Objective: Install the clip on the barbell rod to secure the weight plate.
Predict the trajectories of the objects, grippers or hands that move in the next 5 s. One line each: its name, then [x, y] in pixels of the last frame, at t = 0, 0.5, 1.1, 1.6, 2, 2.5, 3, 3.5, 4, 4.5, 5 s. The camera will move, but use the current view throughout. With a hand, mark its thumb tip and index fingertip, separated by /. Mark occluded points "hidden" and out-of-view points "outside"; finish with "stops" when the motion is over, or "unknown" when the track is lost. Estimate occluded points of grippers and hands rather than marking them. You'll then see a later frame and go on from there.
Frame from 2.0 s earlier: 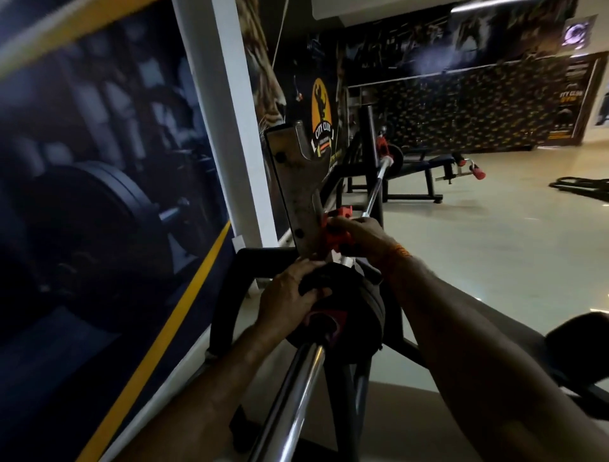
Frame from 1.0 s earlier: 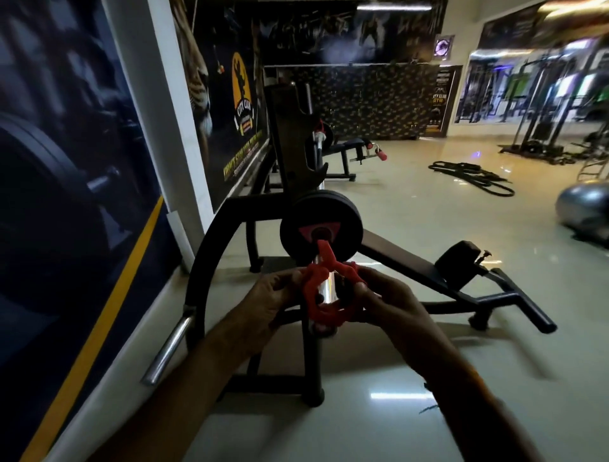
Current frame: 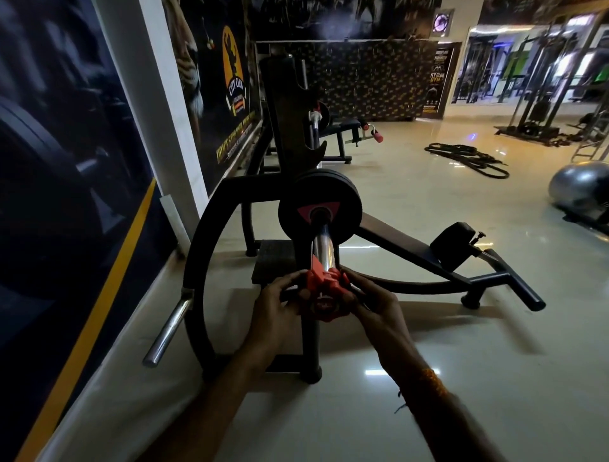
red barbell clip: [327, 291] [322, 229] [317, 213] [316, 211] [321, 209] [325, 214] [322, 214] [319, 216] [319, 216] [319, 216] hidden
left hand: [307, 292]/[310, 270] [313, 231]/[311, 235] [313, 216]/[314, 222] [310, 216]/[312, 221] [313, 216]/[314, 218] [314, 215]/[314, 221] [312, 210]/[312, 226] [305, 277]/[285, 262] [424, 410]/[380, 351] [525, 388]/[496, 342] outside/[596, 322]
right hand: [342, 293]/[343, 268] [338, 233]/[332, 235] [322, 201]/[329, 217] [306, 195]/[322, 213] [325, 190]/[329, 210] [333, 203]/[337, 220] [333, 202]/[336, 217] [358, 264]/[354, 255] [455, 396]/[456, 355] [582, 405]/[584, 380] outside

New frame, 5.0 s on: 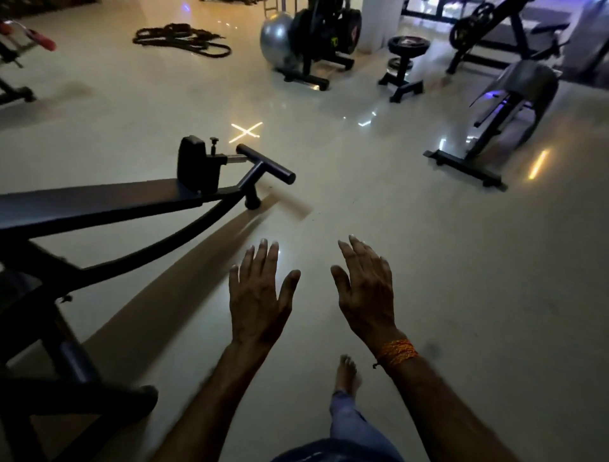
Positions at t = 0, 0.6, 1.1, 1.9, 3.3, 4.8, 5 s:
left hand: [294, 270]/[272, 243] [356, 133]/[340, 125] [362, 65]/[353, 60] [313, 19]/[304, 19] outside/[131, 3] outside outside
right hand: [337, 266]/[342, 242] [382, 133]/[384, 125] [384, 65]/[388, 63] [328, 16]/[328, 15] outside/[144, 1] outside outside

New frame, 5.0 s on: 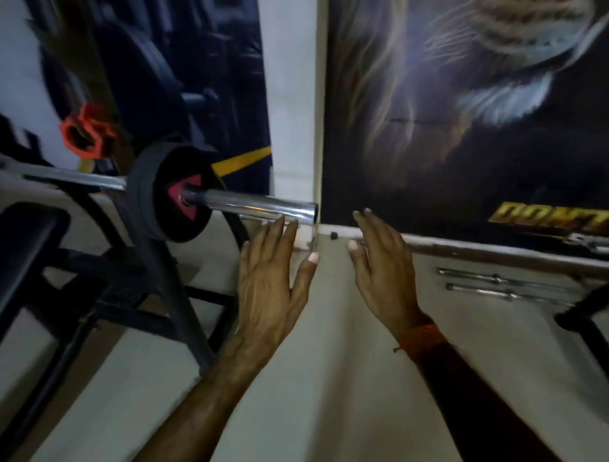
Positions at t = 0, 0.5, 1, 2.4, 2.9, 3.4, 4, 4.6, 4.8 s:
red barbell clip: [88, 132] [88, 132] [88, 132] [86, 109] [256, 153] [332, 196] [312, 215] [238, 203] [212, 197]
left hand: [309, 253]/[289, 219] [255, 167]/[230, 149] [169, 139]/[126, 133] [107, 95]/[90, 107] [290, 120]/[258, 138] [362, 187]/[335, 188] [330, 213]/[310, 209] [249, 205]/[245, 209] [225, 191]/[225, 210]
right hand: [353, 241]/[356, 216] [289, 154]/[284, 138] [180, 129]/[162, 126] [159, 141]/[147, 149] [274, 134]/[252, 137] [353, 179]/[329, 181] [334, 200]/[306, 195] [261, 191]/[244, 185] [232, 188]/[220, 190]

